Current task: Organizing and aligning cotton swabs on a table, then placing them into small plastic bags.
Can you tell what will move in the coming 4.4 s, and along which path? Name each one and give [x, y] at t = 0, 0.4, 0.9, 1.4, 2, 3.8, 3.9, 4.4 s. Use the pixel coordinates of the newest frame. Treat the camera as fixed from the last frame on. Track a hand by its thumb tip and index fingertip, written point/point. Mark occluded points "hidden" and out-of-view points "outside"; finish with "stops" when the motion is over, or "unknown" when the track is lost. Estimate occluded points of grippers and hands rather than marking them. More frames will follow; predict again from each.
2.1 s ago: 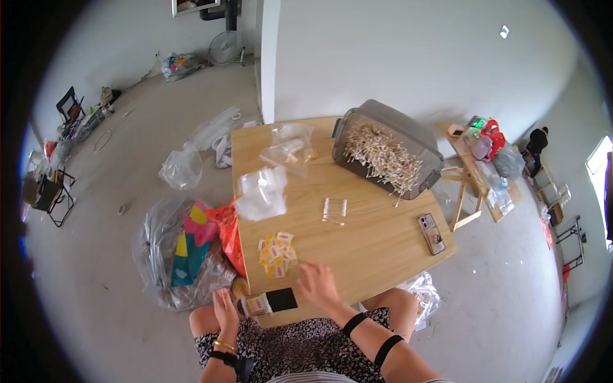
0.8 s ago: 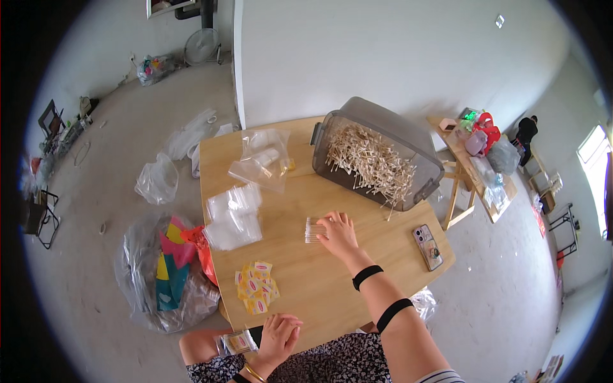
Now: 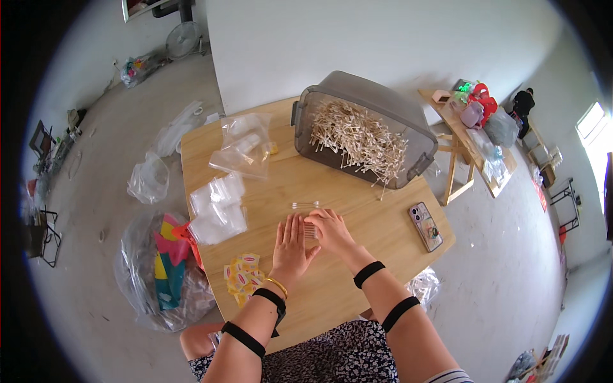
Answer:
small row of cotton swabs: [308, 230] [307, 234] [311, 246] [315, 260] [314, 267] [257, 327] stops
small labeled plastic bag of swabs: [216, 340] [216, 340] [216, 340] [216, 340] [216, 340] [241, 329] [241, 325] [237, 331]
right hand: [318, 227]/[306, 219] [348, 241]/[342, 230] [316, 210]/[309, 205] [315, 217]/[308, 215] [331, 261]/[326, 246] [267, 328]/[263, 303] unknown

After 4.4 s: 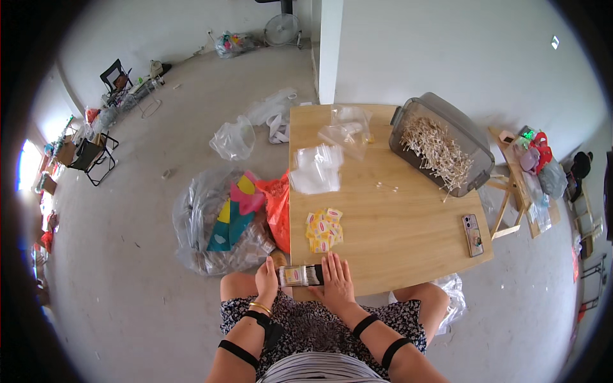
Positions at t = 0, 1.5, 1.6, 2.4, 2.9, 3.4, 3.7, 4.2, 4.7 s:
small labeled plastic bag of swabs: [291, 276] [286, 274] [285, 274] [291, 294] [331, 321] [345, 322] [346, 320] [353, 307] [344, 282]
left hand: [269, 256]/[275, 269] [290, 271]/[288, 269] [288, 271]/[287, 269] [290, 299]/[284, 269] [335, 312]/[328, 299] [335, 305]/[335, 293] [337, 302]/[337, 293] [344, 292]/[342, 283] [338, 273]/[331, 273]
right hand: [308, 287]/[325, 258] [308, 282]/[301, 276] [305, 282]/[298, 277] [309, 284]/[311, 280] [353, 309]/[356, 301] [357, 301]/[355, 293] [359, 296]/[358, 287] [358, 288]/[359, 282] [349, 269]/[350, 270]

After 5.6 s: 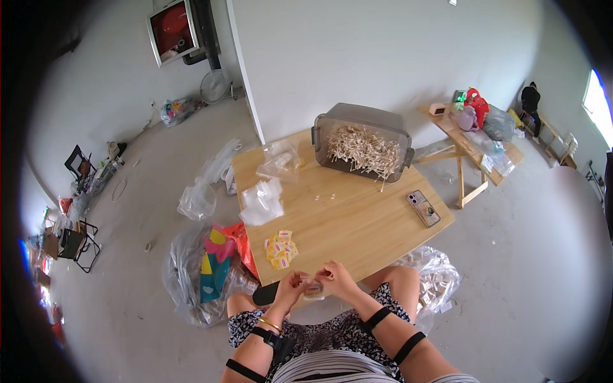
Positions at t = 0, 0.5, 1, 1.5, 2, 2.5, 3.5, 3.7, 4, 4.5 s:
small labeled plastic bag of swabs: [313, 288] [342, 304] hidden hidden hidden hidden hidden hidden hidden hidden
small empty clear plastic bag: hidden hidden hidden hidden hidden [262, 212] [297, 270] [304, 282] [299, 300] [301, 300]
left hand: [312, 279]/[307, 278] [343, 319]/[341, 314] [308, 315]/[307, 310] [314, 312]/[314, 308] [274, 241]/[272, 242] [270, 221]/[264, 209] [304, 282]/[298, 276] [305, 285]/[302, 282] [302, 292]/[296, 291] [318, 316]/[305, 271]
right hand: [315, 276]/[320, 273] [355, 299]/[356, 295] [426, 347]/[428, 348] [427, 307]/[424, 309] [362, 247]/[359, 248] [329, 261]/[329, 262] [305, 278]/[311, 276] [303, 286]/[310, 282] [302, 299]/[310, 294] [307, 293]/[315, 293]

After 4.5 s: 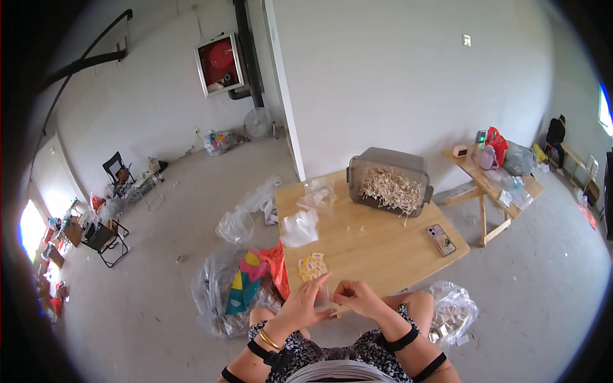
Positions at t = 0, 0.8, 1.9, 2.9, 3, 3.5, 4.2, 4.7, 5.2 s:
small empty clear plastic bag: [324, 296] [274, 310] [293, 302] stops
handful of cotton swabs: hidden hidden hidden hidden hidden hidden [377, 203] [362, 231] [363, 237]
left hand: [336, 316]/[329, 274] [287, 322]/[276, 306] [311, 315]/[302, 294] [353, 290]/[351, 275] stops
right hand: [329, 297]/[335, 299] [334, 307]/[333, 312] [340, 313]/[340, 318] [386, 240]/[389, 241] [392, 225]/[395, 225] [378, 185]/[383, 176] [377, 205]/[376, 202] [376, 248]/[380, 225] [374, 249]/[354, 228]

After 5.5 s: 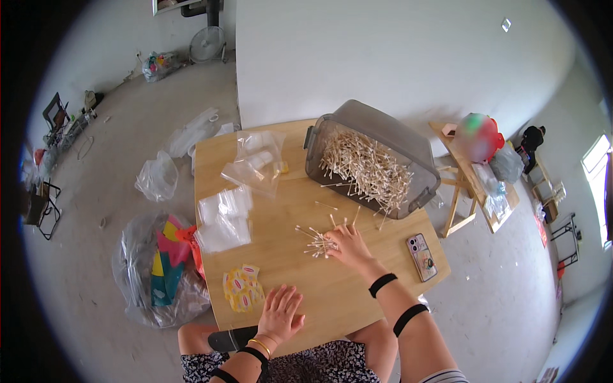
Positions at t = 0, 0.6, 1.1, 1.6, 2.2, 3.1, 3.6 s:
handful of cotton swabs: [324, 243] [308, 276] [312, 278] [313, 286] [310, 291] [309, 292] [304, 294]
left hand: [302, 317]/[300, 297] [296, 312]/[280, 284] [312, 296]/[306, 265] [302, 299]/[299, 286] [286, 279]/[294, 263] [306, 299]/[300, 277] [303, 302]/[298, 280]
right hand: [329, 254]/[325, 237] [356, 285]/[361, 271] [334, 266]/[327, 246] [339, 270]/[340, 264] [336, 277]/[333, 269] [343, 279]/[340, 276] [311, 277]/[310, 274]

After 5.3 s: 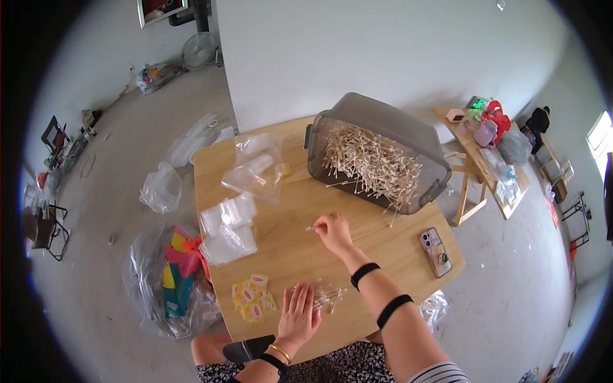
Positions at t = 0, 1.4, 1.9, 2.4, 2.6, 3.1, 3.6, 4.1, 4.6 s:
handful of cotton swabs: [324, 297] [322, 292] [319, 296] [311, 294] [307, 296] stops
left hand: [316, 313]/[309, 289] [314, 304]/[311, 286] [316, 306]/[308, 280] [316, 305]/[304, 277] [309, 304]/[289, 273] [295, 305]/[287, 307] [283, 302]/[279, 303] [293, 306]/[292, 300] [296, 312]/[300, 300]
right hand: [318, 227]/[316, 227] [339, 276]/[338, 273] [336, 279]/[332, 273] [345, 288]/[352, 274] stops

